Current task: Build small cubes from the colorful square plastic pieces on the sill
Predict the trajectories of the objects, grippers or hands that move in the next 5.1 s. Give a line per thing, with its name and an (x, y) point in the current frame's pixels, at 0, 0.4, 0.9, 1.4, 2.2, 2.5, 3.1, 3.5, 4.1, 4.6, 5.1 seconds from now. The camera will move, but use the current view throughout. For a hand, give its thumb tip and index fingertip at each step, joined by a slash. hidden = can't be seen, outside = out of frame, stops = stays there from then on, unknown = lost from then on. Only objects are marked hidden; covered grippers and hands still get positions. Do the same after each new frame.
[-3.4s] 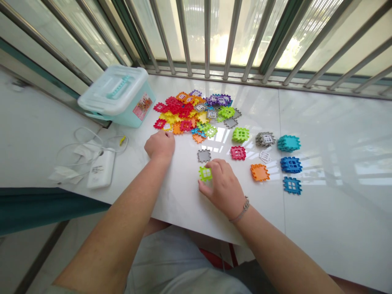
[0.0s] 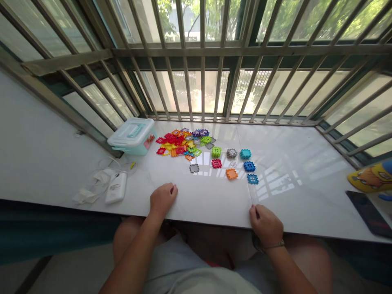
light blue triangular tile: (189, 154) (189, 154) (189, 154) (189, 154) (189, 154) (189, 154) (188, 163) (218, 197) (220, 195) stops
left hand: (174, 186)/(172, 194) (174, 187)/(172, 193) (173, 191)/(171, 199) (173, 190)/(172, 198) (187, 160)/(189, 154) (188, 159)/(189, 155) (190, 162)/(191, 163) (216, 204)/(217, 205) stops
right hand: (254, 207)/(257, 216) (253, 206)/(257, 217) (233, 224)/(241, 225) (232, 220)/(239, 223) (229, 204)/(235, 211) (230, 203)/(236, 211) (231, 202)/(236, 210) (230, 202)/(230, 201) (222, 201)/(222, 193) (223, 199)/(224, 192) (221, 202)/(222, 194)

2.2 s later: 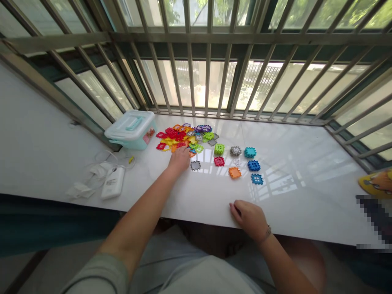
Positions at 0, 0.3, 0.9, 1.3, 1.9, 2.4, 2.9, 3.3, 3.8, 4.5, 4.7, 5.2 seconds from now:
light blue triangular tile: (192, 151) (192, 151) (190, 159) (221, 196) (222, 195) (223, 193) (223, 194) (224, 195) (224, 195) (257, 196) (267, 195) (276, 168)
left hand: (188, 156)/(190, 150) (190, 156)/(191, 152) (191, 159)/(193, 160) (218, 204)/(219, 205) (216, 203)/(219, 204) (217, 204)/(219, 205) (217, 204)/(219, 205) (217, 203)/(219, 205) stops
right hand: (232, 204)/(238, 212) (233, 203)/(239, 212) (233, 202)/(239, 211) (232, 202)/(233, 202) (224, 201)/(225, 192) (225, 199)/(226, 191) (223, 202)/(224, 193) (224, 201)/(226, 194) (224, 201)/(226, 195) (255, 202)/(259, 196) (265, 201)/(269, 195) (272, 172)/(278, 167)

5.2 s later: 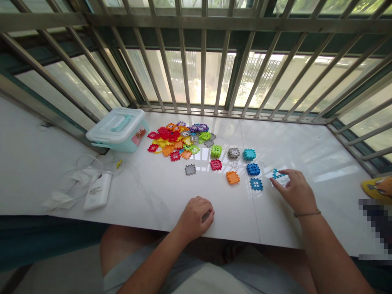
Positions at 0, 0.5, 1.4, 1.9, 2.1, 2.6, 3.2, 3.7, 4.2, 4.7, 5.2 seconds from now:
light blue triangular tile: (277, 174) (266, 159) (263, 157) stops
left hand: (212, 212)/(212, 215) (211, 212)/(212, 215) (210, 211)/(211, 215) (210, 208)/(209, 214) (210, 208)/(208, 214) (210, 209)/(209, 215) (210, 209)/(208, 214) (210, 209)/(208, 214) (211, 209)/(209, 215) (179, 186)/(178, 194) (156, 160)/(158, 163)
right hand: (273, 178)/(279, 172) (262, 162)/(267, 156) (266, 201)/(270, 201) (262, 224)/(265, 235) (262, 224)/(265, 235) (258, 220)/(262, 231) (254, 218)/(259, 229) stops

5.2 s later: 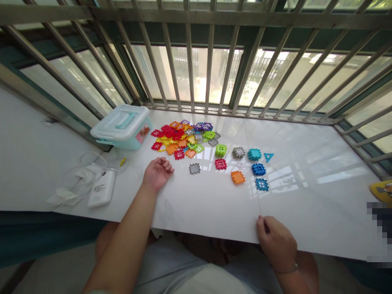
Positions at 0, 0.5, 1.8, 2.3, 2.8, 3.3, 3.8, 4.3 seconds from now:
red square tile: (179, 154) (179, 154) (178, 167) (176, 167) (175, 167) (174, 167) (175, 170) (206, 185)
orange square tile: (171, 149) (171, 149) (173, 159) (174, 164) (176, 169) (177, 174) (181, 179) (210, 197)
left hand: (162, 158)/(163, 162) (160, 159)/(156, 158) (184, 166)/(179, 166) (182, 165)/(177, 166) (181, 164)/(176, 165) (179, 163)/(175, 170) (182, 164)/(179, 174) (215, 182)/(209, 189)
right hand: (261, 219)/(265, 231) (262, 219)/(265, 231) (262, 219)/(265, 231) (262, 220)/(265, 231) (262, 219)/(266, 231) (262, 219)/(266, 231) (262, 218)/(266, 230) (211, 209)/(217, 189)

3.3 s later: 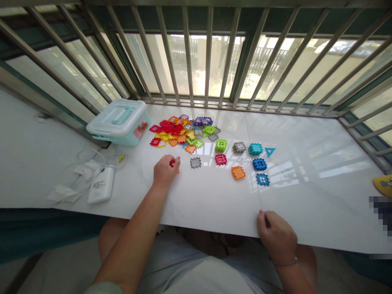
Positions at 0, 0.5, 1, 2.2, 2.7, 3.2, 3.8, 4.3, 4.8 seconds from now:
red square tile: (173, 163) (174, 166) (205, 180) (208, 179) stops
orange square tile: (176, 170) (180, 175) (209, 193) stops
left hand: (178, 158)/(174, 165) (181, 160)/(178, 169) (215, 177)/(208, 184) (206, 169)/(205, 175) (212, 174)/(209, 179) stops
right hand: (262, 213)/(265, 225) (261, 212)/(265, 224) (211, 204)/(216, 184) (208, 196)/(213, 185) stops

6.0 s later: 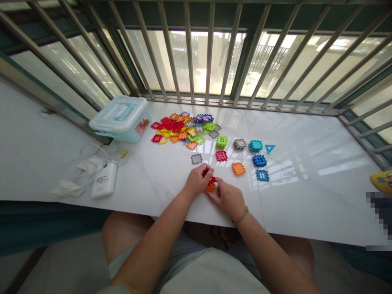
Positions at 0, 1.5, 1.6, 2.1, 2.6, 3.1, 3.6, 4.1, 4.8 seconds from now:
right hand: (209, 192)/(214, 181) (209, 192)/(214, 182) (208, 192)/(214, 181) (208, 192)/(214, 182) (209, 191)/(214, 180) (211, 187)/(217, 178) (211, 187)/(217, 177) (213, 187)/(217, 178) (215, 187)/(216, 178)

